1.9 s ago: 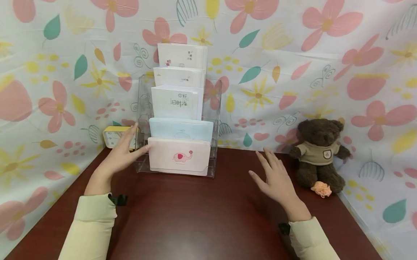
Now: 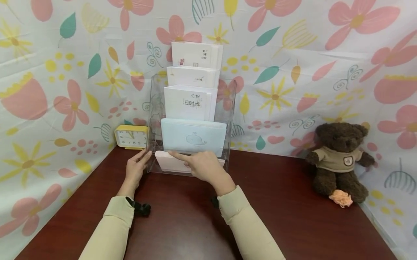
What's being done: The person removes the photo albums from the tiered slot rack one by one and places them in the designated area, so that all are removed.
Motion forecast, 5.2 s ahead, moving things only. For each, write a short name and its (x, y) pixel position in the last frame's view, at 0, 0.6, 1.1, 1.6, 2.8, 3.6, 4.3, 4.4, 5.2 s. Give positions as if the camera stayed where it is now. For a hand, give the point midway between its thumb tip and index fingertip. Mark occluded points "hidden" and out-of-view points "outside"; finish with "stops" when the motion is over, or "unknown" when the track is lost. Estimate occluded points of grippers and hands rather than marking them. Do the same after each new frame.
stack of pink elephant albums: (188, 163) (193, 156) (194, 142) (206, 140) (264, 155) (255, 173) (254, 175) (253, 175) (251, 178)
right hand: (184, 158) (192, 149) (202, 132) (223, 129) (290, 144) (279, 162) (275, 165) (274, 165) (270, 171)

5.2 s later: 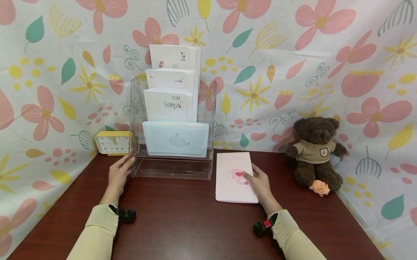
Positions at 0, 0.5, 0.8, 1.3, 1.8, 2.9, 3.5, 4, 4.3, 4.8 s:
stack of pink elephant albums: (235, 176) (235, 175) (235, 175) (234, 176) (233, 177) (205, 183) stops
stack of light blue whale albums: (176, 139) (176, 139) (176, 139) (176, 139) (176, 139) (176, 139) (176, 139) (172, 144) (170, 146) (169, 147)
right hand: (254, 167) (254, 167) (254, 168) (254, 168) (254, 168) (229, 144) (181, 130) (173, 140) (172, 143) (173, 145)

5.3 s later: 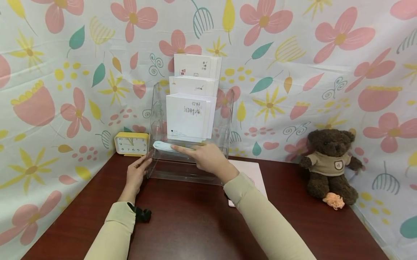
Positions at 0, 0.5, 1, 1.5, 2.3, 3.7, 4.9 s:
stack of light blue whale albums: (185, 150) (182, 150) (182, 153) (189, 146) (226, 148) (294, 174) (290, 190)
right hand: (191, 150) (194, 150) (202, 158) (214, 155) (251, 156) (317, 169) (311, 181)

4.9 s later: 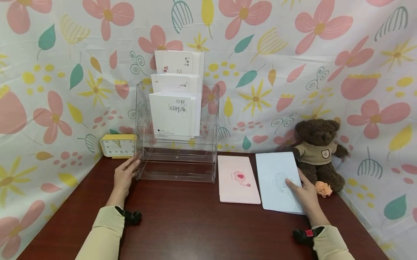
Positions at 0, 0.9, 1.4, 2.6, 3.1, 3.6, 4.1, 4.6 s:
stack of light blue whale albums: (280, 182) (276, 182) (275, 183) (275, 184) (273, 183) stops
right hand: (299, 172) (294, 175) (292, 177) (295, 177) (295, 171) (289, 167) (273, 166) (240, 155)

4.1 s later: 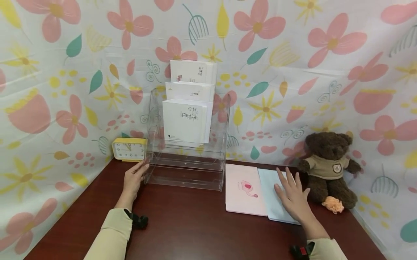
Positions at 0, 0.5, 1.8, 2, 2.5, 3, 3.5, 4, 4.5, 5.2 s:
stack of white albums with black Chinese lettering: (185, 123) (185, 123) (185, 123) (185, 123) (184, 125) (184, 127) (186, 130) (189, 133) (191, 136) (194, 152)
right hand: (282, 177) (249, 164) (200, 110) (199, 111) (189, 116) (187, 126) (191, 131) (198, 137) (205, 144) (215, 160)

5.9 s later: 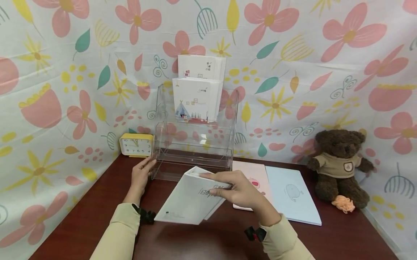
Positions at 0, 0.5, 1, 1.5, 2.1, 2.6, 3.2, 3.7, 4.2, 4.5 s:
stack of white albums with black Chinese lettering: (194, 197) (192, 210) (191, 224) stops
right hand: (212, 185) (210, 186) (203, 198) (202, 201) (203, 202) (204, 202) (204, 203) (204, 202) (205, 194) (204, 190)

